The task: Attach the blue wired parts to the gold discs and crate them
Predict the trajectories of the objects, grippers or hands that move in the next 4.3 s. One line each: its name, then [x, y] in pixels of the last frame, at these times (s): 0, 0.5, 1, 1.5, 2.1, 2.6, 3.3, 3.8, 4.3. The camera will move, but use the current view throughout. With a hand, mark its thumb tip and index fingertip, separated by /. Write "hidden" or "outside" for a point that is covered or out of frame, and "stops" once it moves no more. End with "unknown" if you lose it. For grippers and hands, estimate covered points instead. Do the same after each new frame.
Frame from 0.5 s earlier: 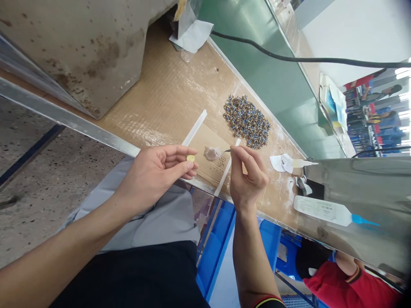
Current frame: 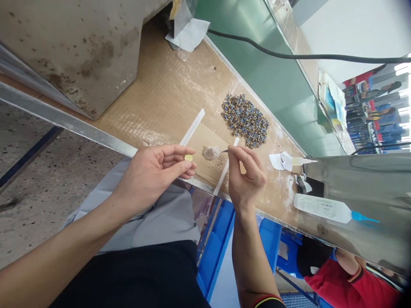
small gold disc: [188, 158] [189, 158] [189, 159] [196, 172] [201, 174] [192, 166] [201, 180] [201, 184] [202, 185]
blue and gold wired part: [225, 151] [226, 152] [226, 154] [228, 173] [221, 179] [212, 181] [213, 181] [210, 184] [209, 185]
left hand: [197, 161]/[196, 154] [197, 161]/[195, 154] [198, 161]/[196, 155] [206, 176]/[203, 167] [208, 176]/[208, 166] [202, 167]/[197, 167] [210, 185]/[214, 174] [205, 190]/[218, 176] [204, 190]/[220, 176]
right hand: [234, 153]/[227, 149] [234, 154]/[228, 149] [234, 156]/[229, 152] [234, 173]/[235, 169] [228, 180]/[227, 177] [220, 183]/[218, 180] [220, 182]/[222, 182] [218, 185]/[216, 186] [218, 186]/[214, 186]

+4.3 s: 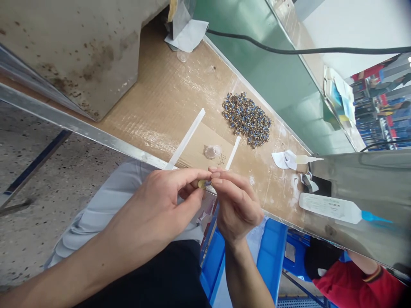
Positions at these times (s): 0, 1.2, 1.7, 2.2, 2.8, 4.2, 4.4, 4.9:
small gold disc: [202, 184] [203, 186] [203, 190] [203, 192] [207, 192] hidden hidden [206, 196]
blue and gold wired part: [208, 183] [209, 188] [210, 188] [210, 190] [213, 191] [214, 202] [213, 202] [209, 205]
left hand: [204, 189]/[220, 174] [205, 188]/[220, 170] [207, 191]/[223, 178] [203, 195]/[222, 183] [204, 194]/[222, 179] [201, 198]/[239, 169] [199, 192]/[230, 163] [206, 196]/[212, 200]
right hand: [218, 184]/[213, 184] [220, 191]/[212, 187] [224, 203]/[214, 192] [221, 203]/[211, 195] [220, 208]/[215, 202] [219, 219]/[215, 211] [227, 217]/[231, 215] [208, 196]/[210, 196]

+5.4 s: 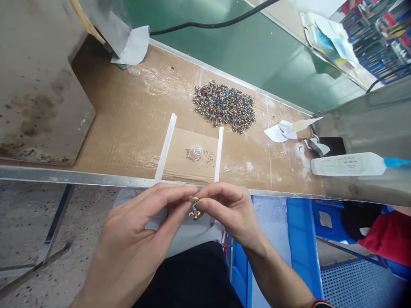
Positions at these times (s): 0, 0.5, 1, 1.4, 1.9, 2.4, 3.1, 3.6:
small gold disc: [193, 199] [201, 199] [205, 199] [215, 202] [265, 222] [276, 231] [277, 210] hidden
blue and gold wired part: [195, 210] [202, 211] [207, 210] [216, 211] [262, 218] [273, 225] [275, 208] hidden
left hand: [190, 202]/[197, 199] [196, 201]/[195, 183] [198, 202]/[205, 184] [217, 204]/[211, 187] [269, 225]/[257, 213] [280, 234]/[268, 223] [268, 232]/[253, 212] [251, 233]/[238, 217]
right hand: [193, 210]/[196, 202] [200, 206]/[203, 200] [207, 205]/[208, 201] [220, 208]/[215, 203] [278, 229]/[265, 231] [292, 234]/[277, 241] [274, 206]/[274, 213] [256, 187]/[255, 189]

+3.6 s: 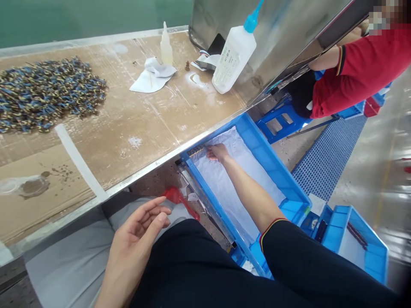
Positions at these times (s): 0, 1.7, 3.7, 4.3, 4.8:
blue and gold wired part: hidden hidden hidden [58, 148] [62, 162]

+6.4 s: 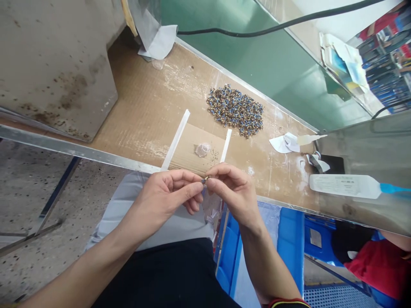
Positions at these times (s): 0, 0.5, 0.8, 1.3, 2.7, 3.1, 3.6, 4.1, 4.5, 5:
blue and gold wired part: [205, 180] [213, 151] [211, 149] [209, 147] [214, 147] [213, 148] [213, 149] [214, 148] [216, 148] [210, 167]
left hand: [209, 185]/[205, 187] [188, 162]/[188, 159] [184, 157]/[184, 155] [183, 158]/[186, 154] [183, 159]/[187, 155] [182, 159]/[186, 155] [183, 159]/[186, 155] [183, 158]/[186, 154] [183, 159]/[186, 155] [190, 170]/[190, 162]
right hand: [205, 179]/[207, 176] [219, 151]/[217, 150] [219, 148]/[213, 145] [216, 147]/[210, 144] [221, 148]/[216, 144] [221, 149]/[215, 146] [220, 150]/[215, 147] [221, 150]/[216, 147] [221, 150]/[216, 146] [216, 168]/[211, 162]

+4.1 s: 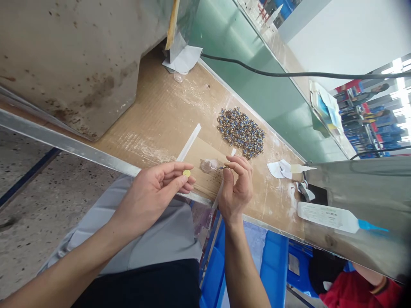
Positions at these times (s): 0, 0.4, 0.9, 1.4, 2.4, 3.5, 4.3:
small gold disc: [186, 174] [187, 173] [191, 183] [206, 191] [207, 193] [206, 197] [206, 197]
blue and gold wired part: [223, 167] [224, 167] [219, 186] [215, 195] [214, 195] [212, 201] [210, 202]
left hand: [193, 173]/[194, 168] [193, 174]/[193, 169] [200, 187]/[197, 178] [212, 196]/[215, 183] [211, 199]/[215, 186] [208, 201]/[216, 194] [209, 200]/[217, 195]
right hand: [229, 169]/[225, 166] [228, 170]/[225, 165] [225, 187]/[222, 182] [219, 196]/[217, 191] [218, 195]/[217, 191] [219, 204]/[218, 199] [216, 205]/[216, 200]

